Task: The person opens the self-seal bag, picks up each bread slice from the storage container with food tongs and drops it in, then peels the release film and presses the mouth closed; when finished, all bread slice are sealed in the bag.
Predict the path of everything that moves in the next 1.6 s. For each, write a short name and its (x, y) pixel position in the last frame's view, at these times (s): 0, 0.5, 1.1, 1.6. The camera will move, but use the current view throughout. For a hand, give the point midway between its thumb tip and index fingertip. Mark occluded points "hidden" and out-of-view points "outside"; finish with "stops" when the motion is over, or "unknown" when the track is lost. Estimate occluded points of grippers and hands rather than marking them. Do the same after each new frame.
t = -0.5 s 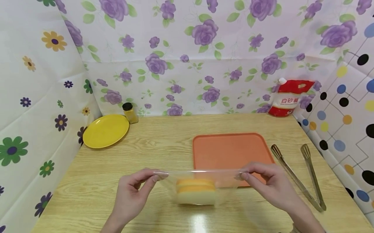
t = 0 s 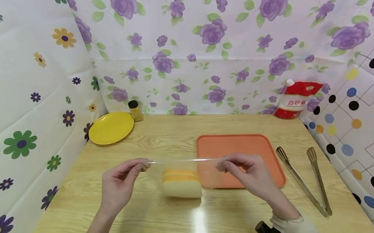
clear self-seal bag with bread slices: (182, 180) (166, 176) (160, 173) (165, 165)
left hand: (144, 161) (129, 154) (126, 149) (142, 137)
right hand: (219, 163) (200, 151) (188, 145) (187, 135)

